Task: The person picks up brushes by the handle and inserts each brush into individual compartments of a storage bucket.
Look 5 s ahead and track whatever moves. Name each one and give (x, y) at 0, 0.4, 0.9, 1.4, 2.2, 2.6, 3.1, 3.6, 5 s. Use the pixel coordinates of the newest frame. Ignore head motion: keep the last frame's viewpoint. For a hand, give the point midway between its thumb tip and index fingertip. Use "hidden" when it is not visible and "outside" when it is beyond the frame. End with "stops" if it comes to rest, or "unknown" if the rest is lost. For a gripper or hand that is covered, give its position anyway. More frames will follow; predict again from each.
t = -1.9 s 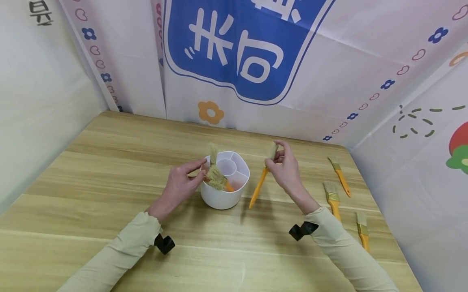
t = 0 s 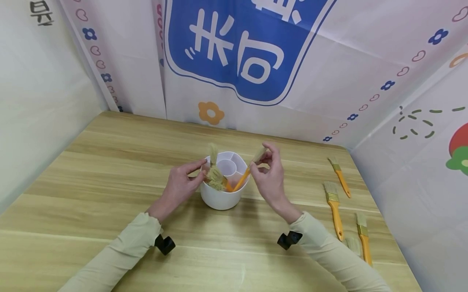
orange-handled paintbrush: (247, 172) (243, 176) stops
right hand: (250, 153) (243, 160) (239, 165) (245, 164) (269, 168) (280, 172) (290, 176) (298, 179) (319, 187)

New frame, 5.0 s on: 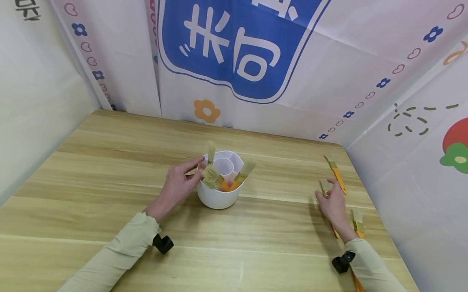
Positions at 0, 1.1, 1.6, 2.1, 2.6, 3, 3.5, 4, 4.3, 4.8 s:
wide orange-handled paintbrush: (327, 197) (332, 209) stops
left hand: (197, 163) (197, 163) (197, 163) (198, 164) (197, 161) (193, 169) (201, 173) (194, 173) (192, 167) (202, 172)

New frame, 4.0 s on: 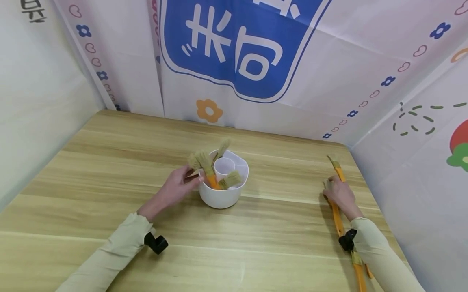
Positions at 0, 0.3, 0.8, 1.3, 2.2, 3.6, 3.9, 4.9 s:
wide orange-handled paintbrush: (335, 207) (335, 207) (335, 207) (334, 207) (328, 206) (307, 199) (303, 199) (290, 197)
right hand: (321, 185) (321, 185) (322, 185) (321, 186) (319, 183) (300, 175) (297, 174) (283, 171)

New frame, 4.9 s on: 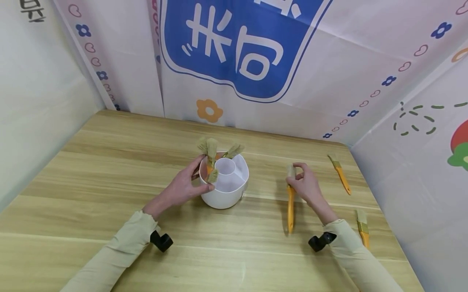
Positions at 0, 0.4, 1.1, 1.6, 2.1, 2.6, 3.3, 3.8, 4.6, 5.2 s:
wide orange-handled paintbrush: (291, 197) (288, 197) (283, 196) (279, 195) (275, 194) (270, 193) (266, 188) (264, 182) (264, 176) (269, 164)
right hand: (283, 171) (280, 171) (276, 170) (272, 169) (267, 168) (263, 167) (262, 162) (268, 157) (272, 153) (282, 148)

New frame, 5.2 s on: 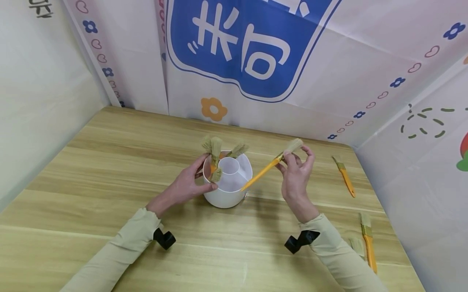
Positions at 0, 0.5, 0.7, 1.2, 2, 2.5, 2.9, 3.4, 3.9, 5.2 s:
wide orange-handled paintbrush: (273, 164) (259, 167) (254, 168) (231, 169) (222, 178) stops

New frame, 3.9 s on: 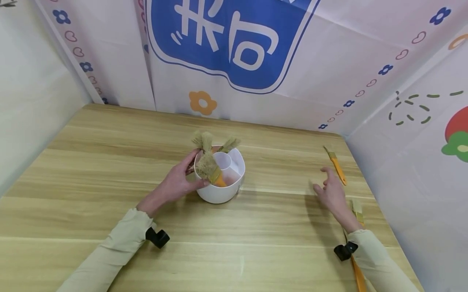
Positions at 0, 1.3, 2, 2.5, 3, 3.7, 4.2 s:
orange-handled paintbrush: (360, 218) (360, 218) (360, 218) (360, 227) (358, 223) (342, 206) (331, 195)
right hand: (312, 176) (328, 192) (342, 197) (349, 204) (344, 200) (324, 186) (314, 178)

